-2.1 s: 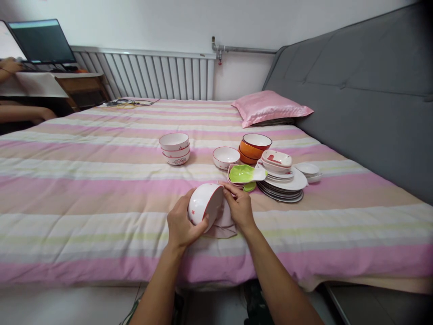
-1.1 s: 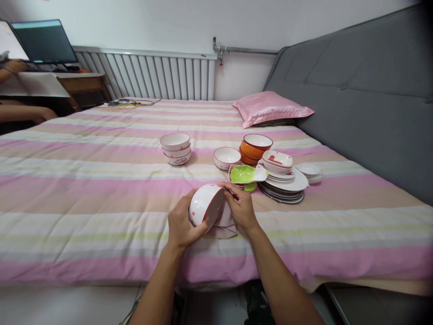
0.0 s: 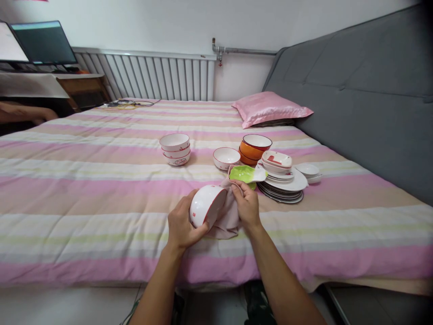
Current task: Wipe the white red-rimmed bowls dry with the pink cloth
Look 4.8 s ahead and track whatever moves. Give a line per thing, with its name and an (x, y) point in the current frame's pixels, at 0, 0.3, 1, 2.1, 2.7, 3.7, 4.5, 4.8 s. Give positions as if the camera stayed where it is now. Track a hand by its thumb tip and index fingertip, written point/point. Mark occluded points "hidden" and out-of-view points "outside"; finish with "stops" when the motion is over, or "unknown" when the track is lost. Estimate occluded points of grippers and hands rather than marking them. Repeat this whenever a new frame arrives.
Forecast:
right hand: (233, 185)/(228, 181) (227, 190)/(219, 186) (226, 190)/(216, 184) (225, 190)/(216, 184) (226, 189)/(217, 183) (228, 190)/(221, 179) (224, 192)/(220, 188) (224, 192)/(219, 188)

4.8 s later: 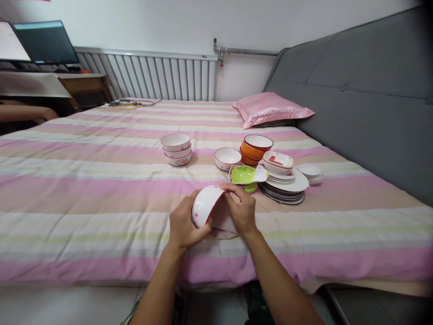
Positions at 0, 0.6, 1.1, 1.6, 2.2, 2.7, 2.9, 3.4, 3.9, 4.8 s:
white red-rimmed bowl: (207, 206) (208, 206) (207, 206) (207, 206) (206, 206) (213, 208) (216, 208) (210, 207) stops
pink cloth: (224, 219) (225, 219) (224, 219) (224, 219) (225, 218) (232, 207) (235, 204) (224, 221) (225, 202) (227, 215)
left hand: (207, 218)/(201, 191) (207, 217)/(201, 190) (206, 218)/(201, 191) (204, 219)/(201, 191) (204, 217)/(199, 190) (212, 225)/(205, 191) (215, 226)/(208, 191) (211, 222)/(204, 189) (207, 217)/(200, 189) (211, 217)/(203, 189)
right hand: (225, 192)/(221, 188) (226, 190)/(223, 187) (226, 192)/(223, 187) (225, 192)/(224, 186) (227, 189)/(225, 188) (247, 181)/(245, 179) (250, 181)/(245, 179) (226, 197)/(214, 190) (217, 212)/(225, 186) (231, 192)/(224, 187)

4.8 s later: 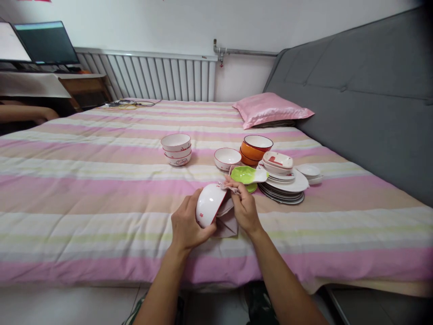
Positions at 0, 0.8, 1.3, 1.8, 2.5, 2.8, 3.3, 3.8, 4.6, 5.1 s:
white red-rimmed bowl: (210, 205) (213, 210) (216, 211) (219, 210) (214, 214) (215, 215) (215, 215) (214, 214) stops
pink cloth: (227, 215) (226, 224) (228, 225) (233, 227) (227, 226) (228, 223) (230, 225) (229, 222) stops
left hand: (211, 217)/(203, 189) (217, 221)/(207, 190) (215, 225)/(209, 190) (216, 227)/(212, 191) (211, 230)/(210, 193) (206, 232)/(212, 195) (203, 235)/(213, 197) (204, 234)/(211, 195) stops
right hand: (231, 192)/(224, 187) (224, 202)/(212, 191) (230, 195)/(214, 189) (237, 186)/(219, 185) (234, 195)/(214, 192) (239, 191)/(215, 192) (239, 187)/(216, 191) (237, 188)/(230, 193) (233, 194)/(218, 191) (233, 191)/(219, 189)

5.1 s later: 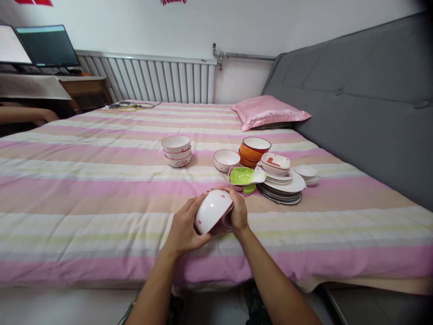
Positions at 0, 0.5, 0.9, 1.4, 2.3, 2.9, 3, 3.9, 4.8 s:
pink cloth: (225, 222) (226, 220) (227, 218) (235, 210) (227, 225) (225, 222) (224, 222) (223, 225) (224, 226)
left hand: (204, 231)/(209, 194) (215, 228)/(209, 194) (215, 224)/(208, 195) (217, 232)/(211, 200) (206, 232)/(208, 197) (216, 224)/(206, 196) (213, 221)/(206, 195) (203, 234)/(208, 200) (202, 234)/(208, 199)

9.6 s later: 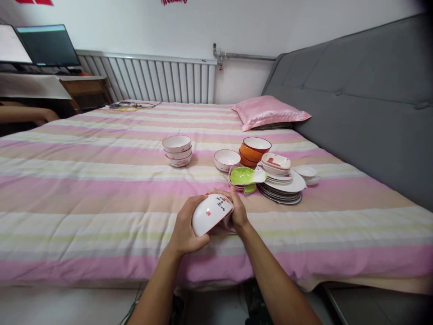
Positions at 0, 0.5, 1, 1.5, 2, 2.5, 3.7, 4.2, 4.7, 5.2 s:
white red-rimmed bowl: (211, 215) (211, 214) (210, 214) (205, 209) (203, 207) (203, 208) (205, 216) (213, 209) (214, 210) (209, 209)
pink cloth: (225, 226) (225, 225) (225, 223) (224, 218) (220, 210) (233, 198) (212, 222) (222, 208) (221, 209) (210, 195)
left hand: (204, 233)/(209, 198) (203, 232)/(209, 198) (202, 231)/(207, 197) (201, 223)/(200, 195) (200, 217)/(198, 193) (203, 222)/(194, 193) (220, 226)/(192, 188) (219, 224)/(210, 195) (219, 225)/(210, 197) (209, 217)/(204, 197)
right hand: (232, 186)/(213, 192) (231, 186)/(214, 192) (232, 186)/(213, 193) (227, 195)/(225, 183) (219, 224)/(227, 192) (248, 189)/(241, 186) (209, 231)/(196, 212) (223, 205)/(215, 193) (220, 208)/(213, 194) (207, 217)/(201, 207)

